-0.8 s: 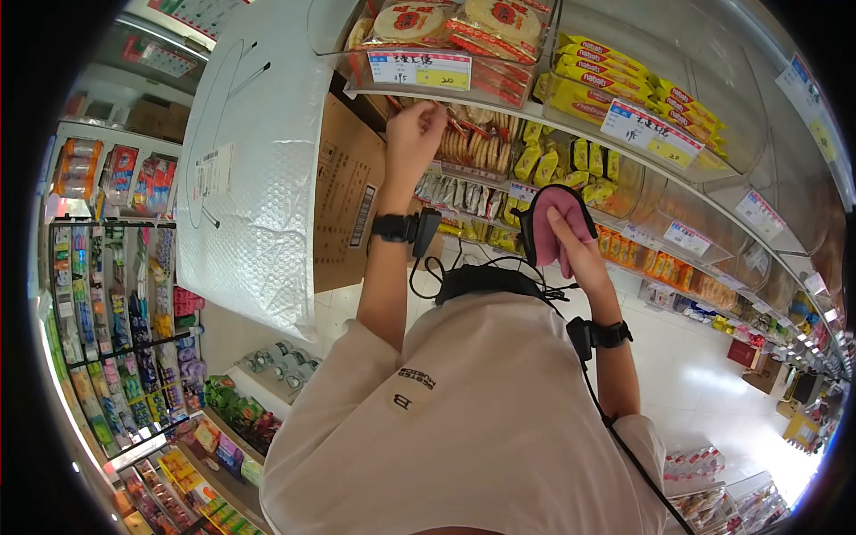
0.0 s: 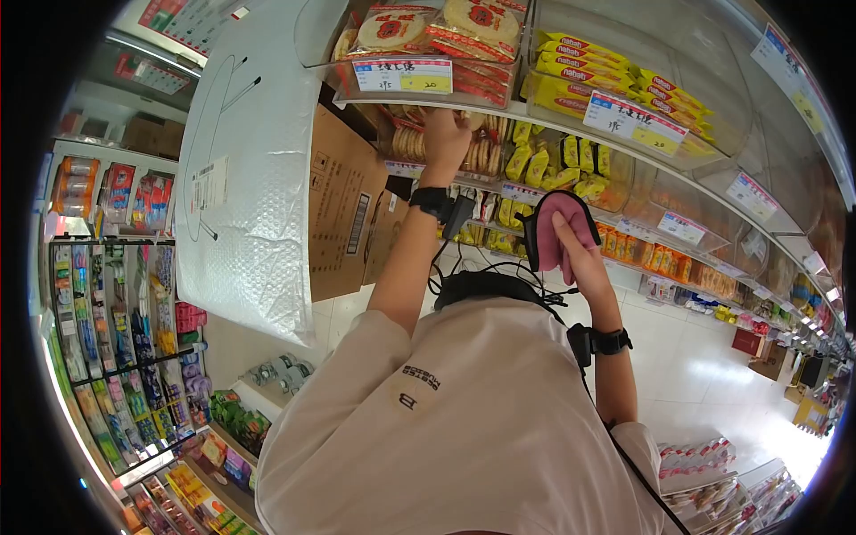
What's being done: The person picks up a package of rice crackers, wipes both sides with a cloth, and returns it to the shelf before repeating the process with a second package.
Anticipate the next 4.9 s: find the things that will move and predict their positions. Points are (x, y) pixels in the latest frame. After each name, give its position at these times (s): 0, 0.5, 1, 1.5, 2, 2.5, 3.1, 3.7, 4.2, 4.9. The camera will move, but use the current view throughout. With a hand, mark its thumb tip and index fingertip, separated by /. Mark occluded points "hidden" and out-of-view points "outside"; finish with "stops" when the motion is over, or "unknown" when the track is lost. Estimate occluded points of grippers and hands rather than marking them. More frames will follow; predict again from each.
pink cloth with black trim: (559, 230) (558, 221) (559, 225) (567, 227) (572, 232) (577, 233) (583, 225) (550, 187) (533, 177) (524, 165)
clear pack of round rice crackers: (468, 122) (494, 165) (512, 188) (520, 191) (530, 199) (534, 199) (546, 180) hidden hidden hidden
left hand: (471, 121)/(459, 112) (478, 166)/(479, 153) (503, 157)/(500, 149) (515, 157)/(517, 149) (531, 164)/(533, 157) (535, 162)/(537, 159) (522, 137)/(538, 140) (518, 131)/(557, 142) (483, 135)/(548, 150) (464, 119)/(540, 132)
right hand: (558, 216)/(546, 219) (572, 199)/(559, 194) (545, 222)/(541, 218) (572, 202)/(563, 191) (561, 213)/(556, 194) (566, 214)/(560, 193) (571, 208)/(568, 187) (532, 213)/(556, 166) (520, 209)/(518, 165) (515, 210)/(510, 158)

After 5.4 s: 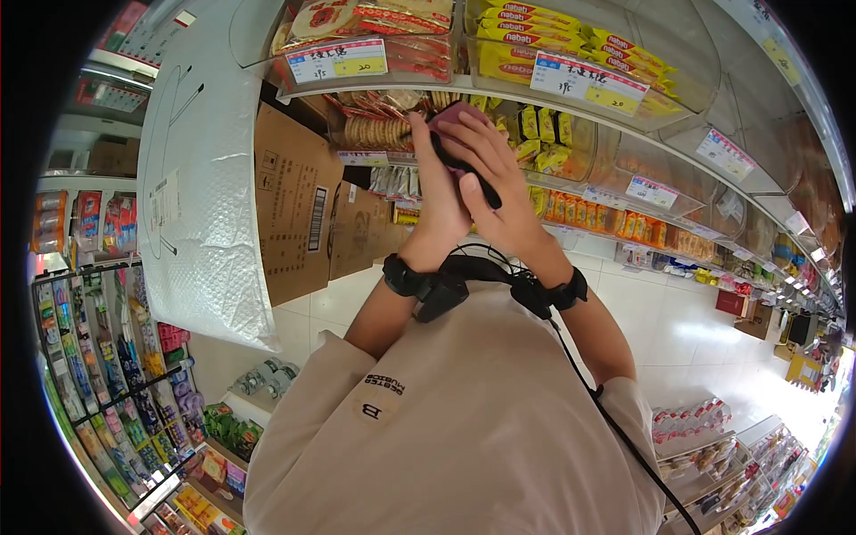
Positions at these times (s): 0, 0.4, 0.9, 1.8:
pink cloth with black trim: (459, 144) (448, 145) (465, 135) (519, 151)
left hand: (409, 120)/(484, 120) (371, 112)/(450, 99) (405, 106)/(455, 95) (449, 105)/(431, 102)
right hand: (459, 180)/(445, 143) (451, 200)/(430, 158) (458, 172)/(452, 120) (488, 158)/(495, 140)

